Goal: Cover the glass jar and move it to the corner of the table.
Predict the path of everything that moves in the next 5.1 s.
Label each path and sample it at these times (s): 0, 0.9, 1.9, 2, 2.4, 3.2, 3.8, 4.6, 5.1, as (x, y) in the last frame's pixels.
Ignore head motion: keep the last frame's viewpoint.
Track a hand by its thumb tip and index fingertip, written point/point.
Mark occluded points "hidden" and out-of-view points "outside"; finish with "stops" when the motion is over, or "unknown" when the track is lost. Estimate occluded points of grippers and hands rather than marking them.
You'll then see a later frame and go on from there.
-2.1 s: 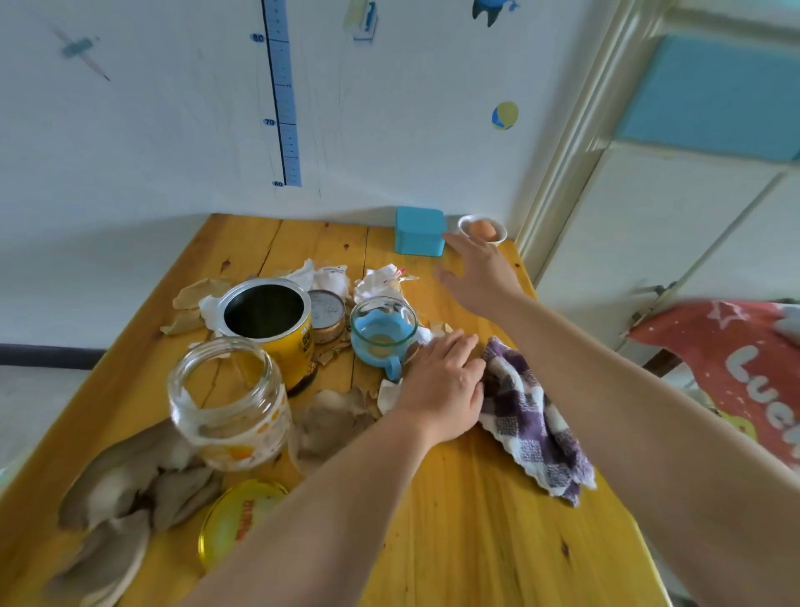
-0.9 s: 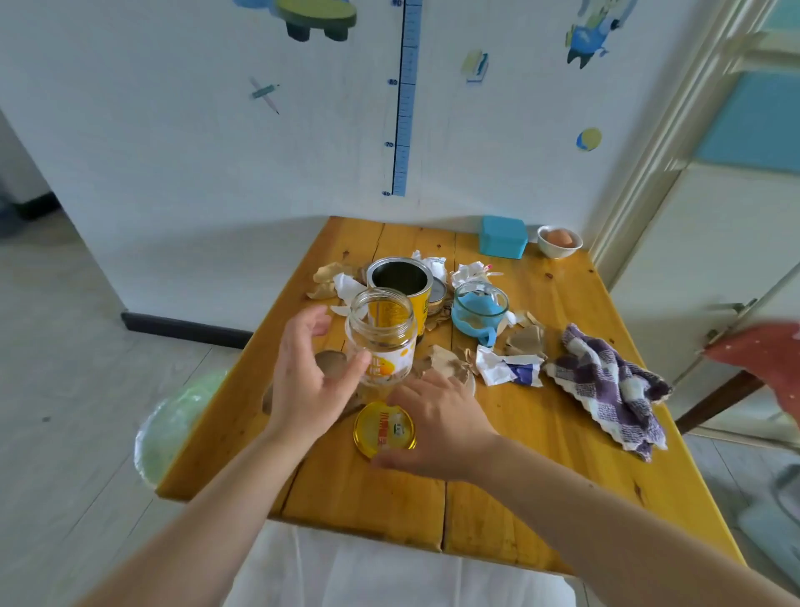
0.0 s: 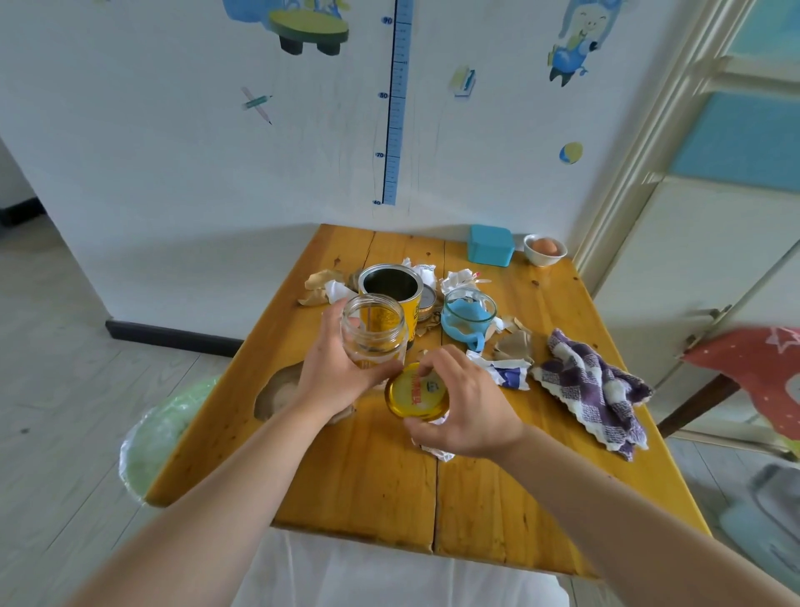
clear glass jar: (374, 338) (406, 401) (390, 404) (389, 403) (385, 427) (383, 427) (381, 427) (394, 371) (391, 407)
gold metal jar lid: (416, 393) (422, 333) (412, 342) (413, 342) (412, 353) (405, 333) (394, 336) (404, 329) (394, 328)
left hand: (407, 358)/(354, 293) (429, 408)/(423, 331) (417, 411)/(413, 328) (414, 411)/(412, 326) (410, 411)/(437, 366) (405, 366)/(461, 357) (410, 364)/(447, 352) (445, 399)/(381, 276) (439, 394)/(413, 303)
right hand: (400, 420)/(416, 374) (426, 349)/(412, 320) (382, 355)/(371, 306) (383, 355)/(371, 310) (386, 350)/(357, 324) (399, 344)/(360, 322) (393, 350)/(357, 330) (384, 327)/(367, 311) (380, 316)/(361, 313)

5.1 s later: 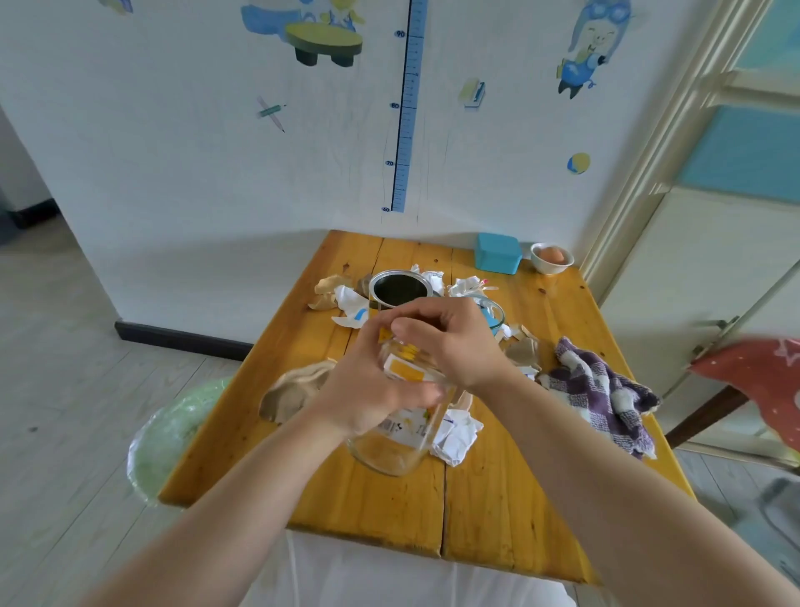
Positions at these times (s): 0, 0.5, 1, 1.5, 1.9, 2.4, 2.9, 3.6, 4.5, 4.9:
clear glass jar: (402, 411) (406, 391) (420, 353) (432, 343) (441, 338) (452, 244) (458, 237) (453, 234) (455, 225) (455, 225)
gold metal jar lid: (406, 333) (410, 323) (425, 305) (432, 289) (441, 285) (461, 195) (465, 204) (458, 208) (460, 200) (460, 200)
left hand: (451, 398)/(425, 309) (449, 375)/(393, 303) (462, 350)/(411, 297) (435, 299)/(430, 288) (437, 293)/(440, 282) (339, 283)/(331, 276) (358, 290)/(341, 274) (365, 296)/(340, 275) (339, 277)/(329, 267) (355, 277)/(357, 278)
right hand: (393, 321)/(374, 318) (387, 321)/(378, 316) (399, 296)/(413, 266) (395, 356)/(460, 270) (403, 339)/(463, 264) (422, 244)/(477, 184) (436, 232)/(480, 199) (434, 235)/(464, 216) (457, 229)/(470, 206) (445, 363)/(450, 371)

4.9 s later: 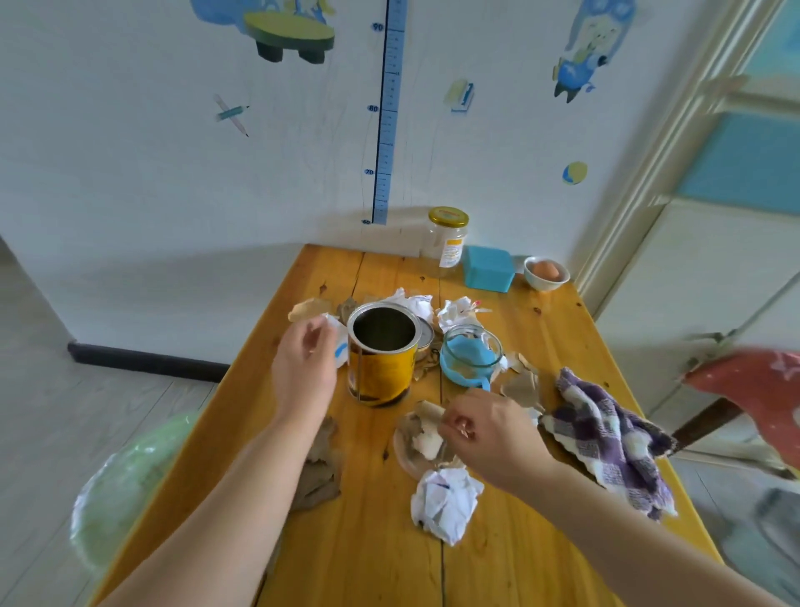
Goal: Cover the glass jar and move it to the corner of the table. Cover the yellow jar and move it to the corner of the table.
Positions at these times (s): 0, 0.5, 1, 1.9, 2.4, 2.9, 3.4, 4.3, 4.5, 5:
yellow canister: (381, 354) (387, 353) (386, 352) (354, 368) (334, 359) (361, 377) (388, 397) (410, 390) (412, 409) (414, 406)
translucent plastic lid: (419, 451) (419, 451) (394, 463) (420, 412) (439, 407) (444, 353) (404, 334) (413, 348) (415, 362) (410, 365)
tan paper scrap: (428, 433) hidden hidden (403, 443) (403, 450) stops
dark brown cardboard scrap: (440, 432) (440, 432) (395, 451) (416, 413) stops
left hand: (330, 317)/(333, 316) (418, 377)/(344, 311) (415, 366)/(365, 314) (387, 360)/(337, 311) (365, 344)/(313, 307) (395, 375)/(356, 320) (419, 410)/(397, 325) (446, 408)/(400, 316) (386, 324)/(416, 331) (378, 327)/(394, 359)
right hand: (438, 418)/(444, 424) (411, 440)/(441, 387) (370, 485)/(414, 377) (397, 437)/(417, 357) (432, 395)/(433, 378) (439, 349)/(445, 304) (398, 354)/(395, 312) (430, 319)/(405, 344) (430, 333)/(417, 342) (435, 321)/(414, 338)

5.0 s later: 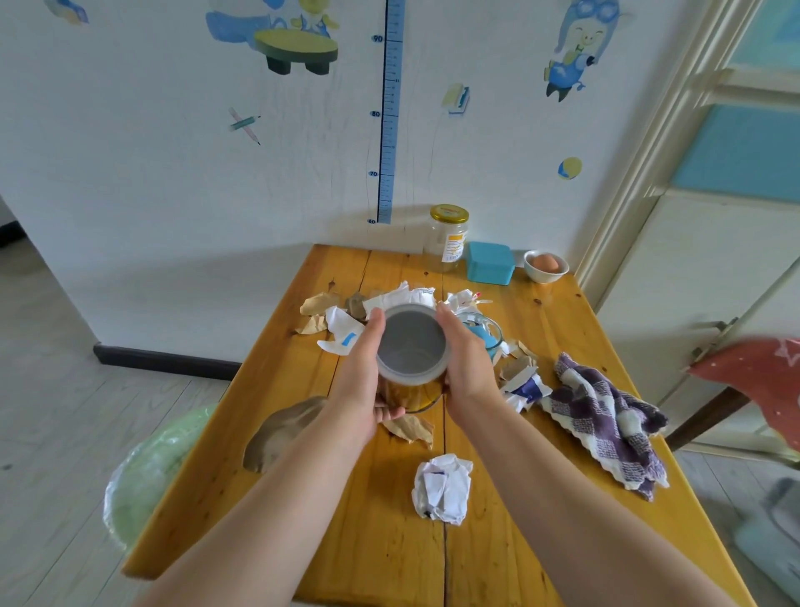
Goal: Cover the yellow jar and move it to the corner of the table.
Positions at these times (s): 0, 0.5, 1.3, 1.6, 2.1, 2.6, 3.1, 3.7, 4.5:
yellow canister: (412, 373) (419, 351) (393, 356) (387, 351) (379, 295) (392, 247) (399, 250) (392, 247) (394, 240)
translucent plastic lid: (411, 343) (421, 321) (397, 319) (392, 310) (391, 258) (399, 214) (399, 223) (393, 220) (395, 216)
left hand: (381, 309)/(396, 339) (396, 296)/(405, 325) (378, 295)/(380, 324) (374, 296)/(374, 340) (325, 273)/(346, 298) (346, 315)/(329, 293) (353, 322)/(329, 301) stops
right hand: (433, 303)/(414, 319) (423, 309)/(428, 298) (364, 356)/(398, 283) (360, 338)/(388, 279) (360, 283)/(388, 236) (375, 229)/(401, 199) (379, 234)/(405, 212) (381, 231)/(391, 210) (392, 228)/(406, 197)

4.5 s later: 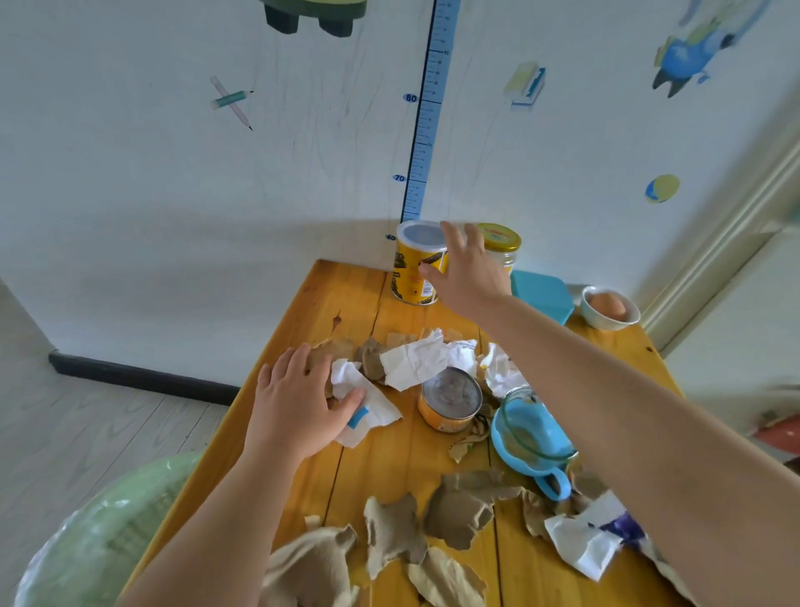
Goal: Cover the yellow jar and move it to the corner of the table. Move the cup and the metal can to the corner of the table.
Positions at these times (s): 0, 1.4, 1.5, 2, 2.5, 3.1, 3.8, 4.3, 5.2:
glass cup with blue holder: (534, 434) (534, 432) (531, 431) (523, 404) (567, 292) (553, 276) stops
small orange metal can: (450, 399) (450, 399) (450, 399) (450, 399) (450, 399) (450, 399) (450, 399) (450, 399) (455, 333)
left hand: (365, 388)/(332, 349) (412, 394)/(379, 355) stops
right hand: (425, 257)/(445, 215) (564, 467)/(570, 483) (564, 462)/(568, 482) (576, 423)/(581, 440) (607, 316)/(616, 316) (583, 294)/(588, 293) (578, 268)/(579, 269) (493, 353)/(493, 338) (427, 342)/(464, 296)

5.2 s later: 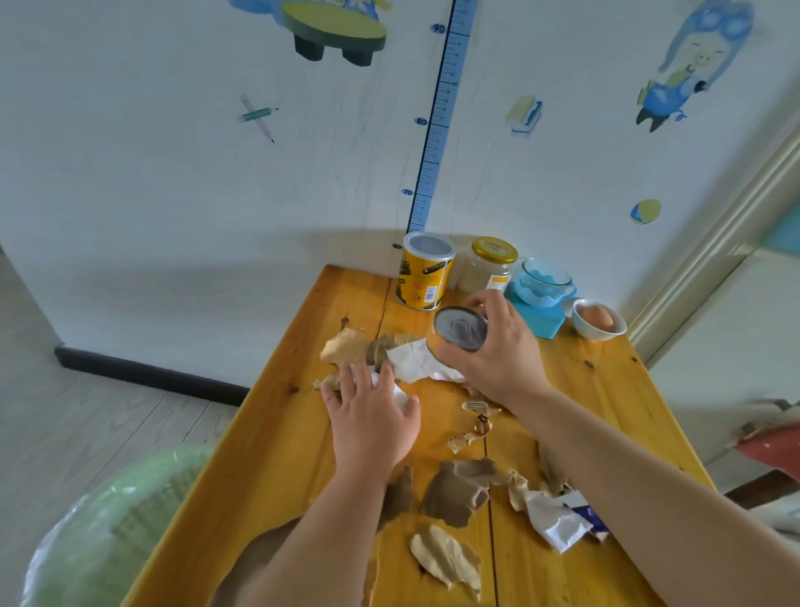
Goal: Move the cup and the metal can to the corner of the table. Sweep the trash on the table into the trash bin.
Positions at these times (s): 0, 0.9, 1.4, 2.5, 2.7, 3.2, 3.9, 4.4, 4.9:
small orange metal can: (456, 333) (354, 301) (354, 282) (368, 273) stops
purple checkered cloth: (694, 537) (694, 537) (694, 537) (694, 537) (694, 537) (694, 537) (578, 497) (636, 434) (557, 395)
white and dark blue wrapper: (565, 517) (565, 517) (565, 517) (565, 517) (565, 517) (565, 517) (503, 492) (472, 507) (472, 507)
torn brown cardboard piece: (551, 469) (551, 469) (551, 469) (551, 469) (551, 469) (551, 469) (519, 444) (505, 492) (505, 492)
left hand: (414, 388)/(385, 351) (359, 365)/(334, 333) (358, 365)/(332, 329) (362, 370)/(333, 334) (357, 371)/(329, 339) (501, 447)/(469, 403) (474, 476)/(420, 416) (471, 475)/(414, 427) (477, 478)/(419, 416)
right hand: (431, 339)/(466, 300) (336, 306)/(359, 277) (343, 285)/(369, 262) (392, 288)/(402, 273) (483, 317)/(485, 303) (678, 444)/(670, 400) (570, 484)/(561, 447) (649, 428)/(634, 408) (559, 386)/(534, 362)

